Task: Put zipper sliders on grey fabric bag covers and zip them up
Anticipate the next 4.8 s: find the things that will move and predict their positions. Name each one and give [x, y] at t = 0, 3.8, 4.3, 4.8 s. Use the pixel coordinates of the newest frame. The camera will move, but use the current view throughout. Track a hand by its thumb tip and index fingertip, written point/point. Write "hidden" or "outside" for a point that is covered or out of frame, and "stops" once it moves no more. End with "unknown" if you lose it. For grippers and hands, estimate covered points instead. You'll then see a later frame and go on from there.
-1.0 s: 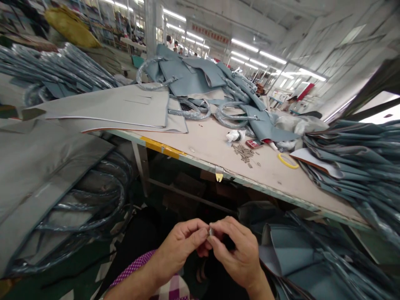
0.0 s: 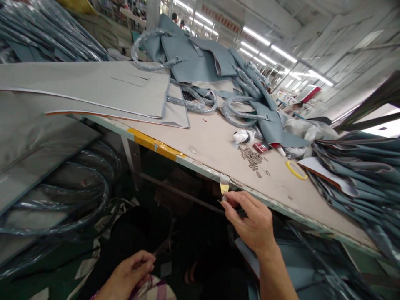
grey fabric bag panel with blue zipper edge: [34, 158] outside hidden outside
left hand: [157, 259]/[154, 266] outside outside unknown

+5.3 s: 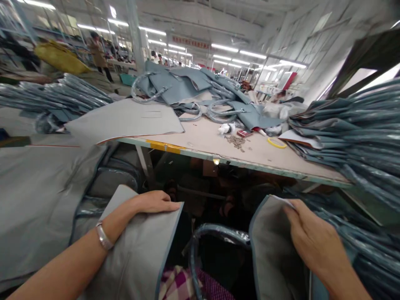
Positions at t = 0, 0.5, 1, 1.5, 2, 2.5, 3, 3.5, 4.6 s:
grey fabric bag panel with blue zipper edge: [136, 250] [164, 208] [185, 185] [190, 179] [191, 177] [193, 178] [194, 177] [194, 177] [196, 173]
grey and blue bag panel with handle: [281, 254] [267, 219] [237, 188] [236, 179] [232, 179] [231, 179] [231, 179] [231, 179] [228, 176]
left hand: [180, 204]/[168, 208] [204, 162]/[192, 168] [209, 163]/[201, 173] [212, 160]/[203, 167] [211, 162]/[204, 165] [213, 164]/[207, 167] [214, 163]/[207, 166] [214, 162]/[205, 165] [216, 158]/[206, 163]
right hand: [286, 208]/[281, 211] [246, 181]/[251, 187] [226, 166]/[231, 175] [222, 162]/[231, 171] [219, 166]/[231, 171] [219, 165]/[229, 171] [218, 165]/[228, 171] [218, 164]/[228, 170] [219, 159]/[227, 169]

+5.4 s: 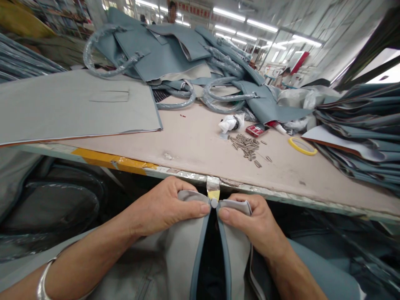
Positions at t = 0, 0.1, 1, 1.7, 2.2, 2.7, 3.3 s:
grey fabric bag panel with blue zipper edge: [162, 262] [163, 263] [163, 263] [164, 263] [165, 257] [166, 260] [168, 256]
grey and blue bag panel with handle: [242, 260] [242, 261] [240, 259] [240, 259] [237, 256] [236, 257] [235, 254]
left hand: [211, 208]/[195, 215] [211, 208]/[195, 215] [213, 207]/[195, 215] [211, 208]/[195, 214] [215, 205]/[199, 213] [215, 205]/[199, 213] [216, 203]/[204, 209]
right hand: [218, 211]/[227, 222] [218, 211]/[229, 222] [217, 209]/[225, 220] [216, 209]/[227, 221] [218, 206]/[228, 219] [218, 208]/[225, 222] [218, 202]/[225, 214]

